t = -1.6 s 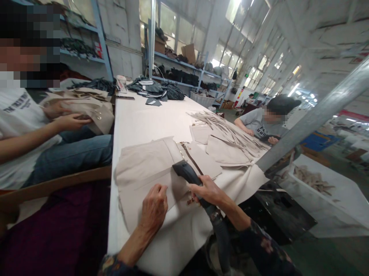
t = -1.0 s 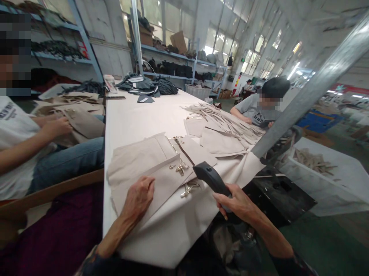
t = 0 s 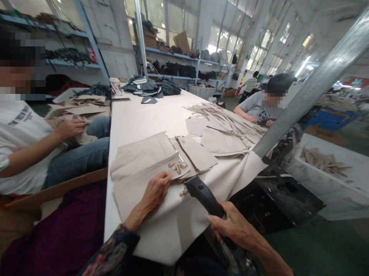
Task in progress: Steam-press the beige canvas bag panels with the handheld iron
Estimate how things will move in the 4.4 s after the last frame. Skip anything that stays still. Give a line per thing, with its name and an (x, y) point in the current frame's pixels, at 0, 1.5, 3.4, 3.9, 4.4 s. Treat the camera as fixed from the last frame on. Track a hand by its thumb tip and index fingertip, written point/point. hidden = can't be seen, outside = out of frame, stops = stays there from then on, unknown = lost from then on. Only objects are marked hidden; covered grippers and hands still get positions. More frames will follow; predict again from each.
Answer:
black handheld iron: (206, 198) (194, 190) (202, 180) (197, 178) (192, 175)
beige canvas bag panel: (145, 170) (135, 175) (144, 159) (149, 174) (134, 195)
left hand: (170, 180)/(172, 183) (168, 192)/(173, 180) (156, 165)/(160, 165) (149, 143)/(145, 148) (135, 150)/(139, 152)
right hand: (207, 215)/(211, 220) (194, 208)/(200, 212) (208, 200)/(212, 193) unknown

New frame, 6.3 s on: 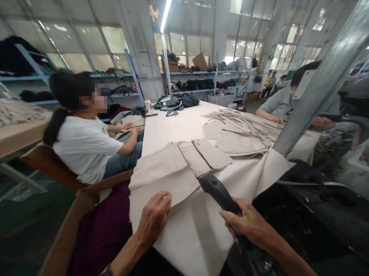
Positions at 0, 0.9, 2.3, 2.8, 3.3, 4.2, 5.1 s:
black handheld iron: (221, 195) (200, 180) (220, 177) (210, 173) (199, 168) (177, 161) (208, 168)
beige canvas bag panel: (160, 180) (155, 180) hidden (91, 207) stops
beige canvas bag panel: (199, 157) (199, 157) (199, 157) (199, 157) (187, 167) (185, 176) (182, 183)
left hand: (169, 198)/(173, 193) (177, 181)/(181, 177) unknown
right hand: (220, 210)/(225, 216) (201, 196)/(204, 199) (220, 188)/(224, 195) unknown

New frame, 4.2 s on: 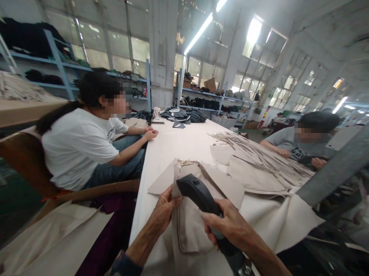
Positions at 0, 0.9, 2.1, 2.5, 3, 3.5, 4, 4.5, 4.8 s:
black handheld iron: (203, 199) (234, 211) (224, 205) (211, 207) (257, 224) (255, 241) (248, 244) (237, 217) (237, 231)
beige canvas bag panel: (197, 211) (195, 209) (205, 245) (207, 256) (204, 256) (207, 256) (211, 257) (214, 268) (211, 272)
left hand: (186, 198)/(185, 183) (195, 169)/(195, 174) (186, 180)/(178, 186) (186, 184)/(180, 191) (158, 198)/(156, 199) unknown
right hand: (201, 212)/(205, 219) (234, 227)/(235, 233) (219, 224)/(224, 235) (208, 222)/(213, 232) (256, 247)/(264, 263) (260, 275)/outside outside (236, 241)/(242, 253) (237, 260)/(241, 267)

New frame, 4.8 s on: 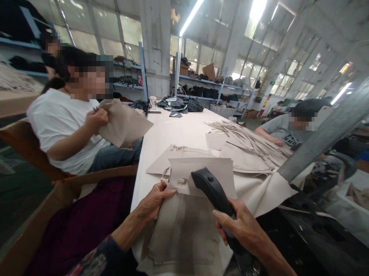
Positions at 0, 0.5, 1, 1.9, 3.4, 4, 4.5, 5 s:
black handheld iron: (215, 193) (204, 207) (236, 201) (217, 216) (182, 203) (200, 201) (190, 215) (203, 212)
beige canvas bag panel: (189, 215) (190, 219) (185, 196) (180, 169) (177, 170) (176, 177) (176, 179) (182, 180)
left hand: (178, 192)/(179, 184) (186, 196)/(185, 192) unknown
right hand: (212, 211)/(216, 217) (203, 228)/(203, 224) (234, 223)/(238, 232) (221, 236)/(224, 243) (183, 226)/(186, 229) (197, 221)/(205, 230) (191, 238)/(197, 243) (203, 233)/(208, 240)

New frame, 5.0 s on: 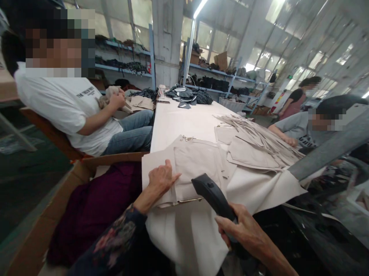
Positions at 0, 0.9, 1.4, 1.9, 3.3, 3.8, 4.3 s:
black handheld iron: (215, 199) (186, 197) (192, 201) (186, 197) (213, 202) (228, 240) (224, 236)
beige canvas bag panel: (193, 169) (188, 165) (185, 166) (186, 166) (192, 169) (194, 178) (187, 208)
left hand: (180, 173)/(170, 169) (165, 173)/(166, 171) (163, 173)/(167, 169) (162, 173)/(166, 168) (175, 200)/(171, 198) (176, 192)/(175, 204) (200, 204)/(199, 211)
right hand: (215, 217)/(220, 223) (195, 217)/(194, 217) (202, 220)/(198, 210) (193, 216)/(194, 210) (214, 226)/(217, 225) outside (223, 275)/(221, 253)

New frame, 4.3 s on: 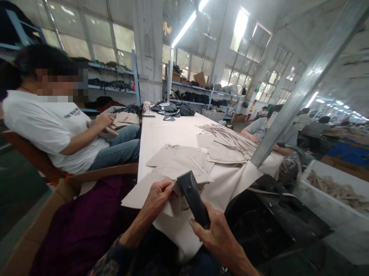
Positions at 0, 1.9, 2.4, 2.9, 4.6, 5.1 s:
black handheld iron: (194, 199) (183, 185) (185, 182) (179, 176) (194, 182) (188, 172)
beige canvas bag panel: (170, 188) hidden hidden (162, 161) hidden (136, 147)
right hand: (193, 219)/(194, 211) (184, 201)/(184, 194) (184, 197)/(184, 191) (185, 190)/(185, 184) (202, 197)/(197, 183) unknown

